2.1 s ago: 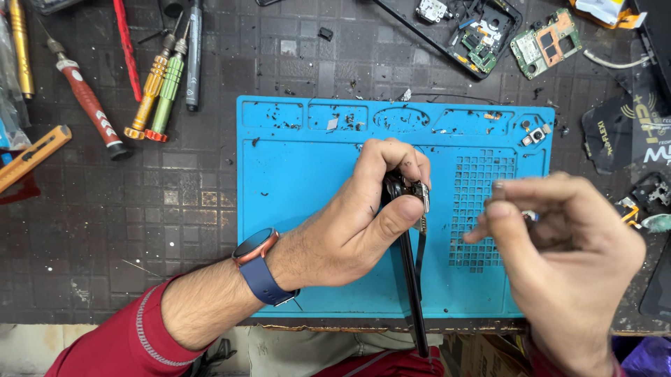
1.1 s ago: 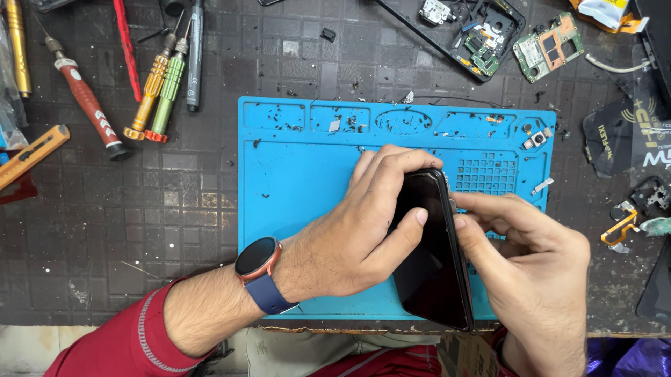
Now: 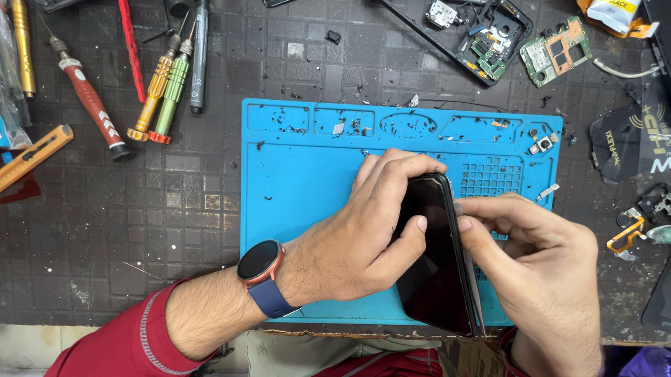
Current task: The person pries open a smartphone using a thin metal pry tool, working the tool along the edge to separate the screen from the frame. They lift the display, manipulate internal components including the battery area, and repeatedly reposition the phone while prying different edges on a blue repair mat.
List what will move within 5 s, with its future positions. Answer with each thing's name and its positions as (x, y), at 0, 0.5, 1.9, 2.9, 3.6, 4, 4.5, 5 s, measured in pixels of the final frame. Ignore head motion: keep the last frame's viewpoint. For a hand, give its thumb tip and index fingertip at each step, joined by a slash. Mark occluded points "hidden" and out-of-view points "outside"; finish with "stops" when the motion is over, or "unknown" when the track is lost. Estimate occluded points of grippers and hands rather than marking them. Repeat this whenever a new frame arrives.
black Redmi smartphone: (437, 254) (436, 255) (437, 252) (440, 251) (438, 252) (436, 253) (428, 260) (424, 265)
long metal tweezers: (471, 271) (468, 271) (469, 268) (466, 267) (469, 267) (472, 255) (528, 218) (541, 212)
left hand: (418, 225)/(429, 171) (418, 224)/(429, 170) (414, 223)/(429, 169) (415, 223)/(433, 164) (416, 222)/(434, 165) (421, 224)/(435, 166) (434, 235)/(433, 171) (427, 212)/(429, 176)
right hand: (464, 224)/(459, 205) (463, 223)/(456, 206) (462, 215)/(456, 201) (458, 215)/(452, 200) (458, 217)/(453, 202) (473, 205)/(464, 199) (574, 210)/(580, 201) (502, 218)/(525, 205)

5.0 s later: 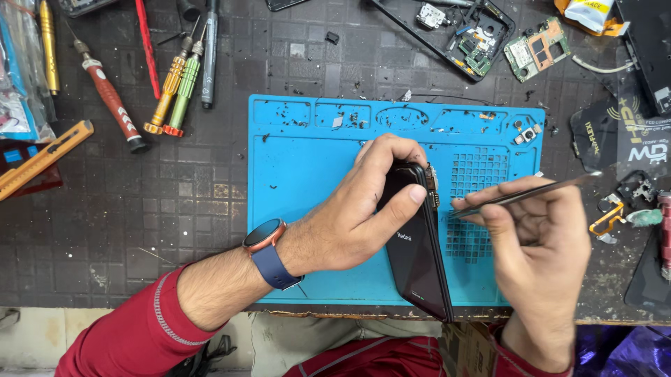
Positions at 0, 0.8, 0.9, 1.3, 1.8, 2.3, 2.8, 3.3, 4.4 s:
black Redmi smartphone: (417, 243) (401, 227) (398, 223) (395, 226) (399, 235) (400, 236) (400, 234) (400, 235) (401, 229)
long metal tweezers: (524, 195) (526, 129) (515, 123) (513, 125) (508, 132) (518, 137) (528, 137) (525, 137) (558, 150)
left hand: (418, 194)/(421, 163) (394, 163)/(405, 148) (391, 157)/(401, 146) (392, 155)/(402, 149) (394, 161)/(406, 148) stops
right hand: (489, 203)/(510, 189) (489, 148)/(508, 129) (480, 139)/(498, 120) (479, 139)/(501, 121) (476, 147)/(500, 123) (474, 152)/(523, 121) (474, 152)/(527, 123) (474, 150)/(522, 125) (492, 169)/(522, 142)

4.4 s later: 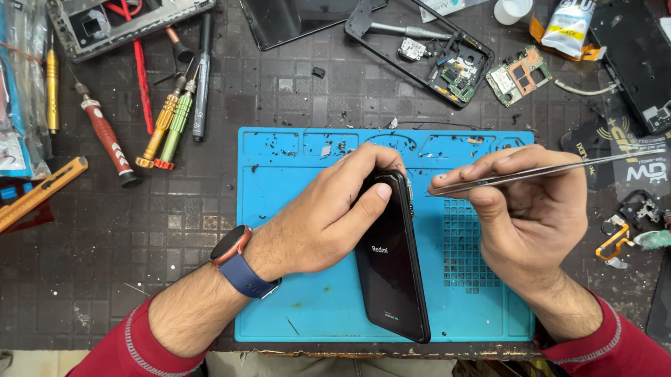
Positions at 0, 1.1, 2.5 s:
long metal tweezers: (545, 171) (529, 195) (521, 200)
right hand: (481, 191)/(508, 164) (466, 209)/(498, 180) (462, 211)/(492, 185)

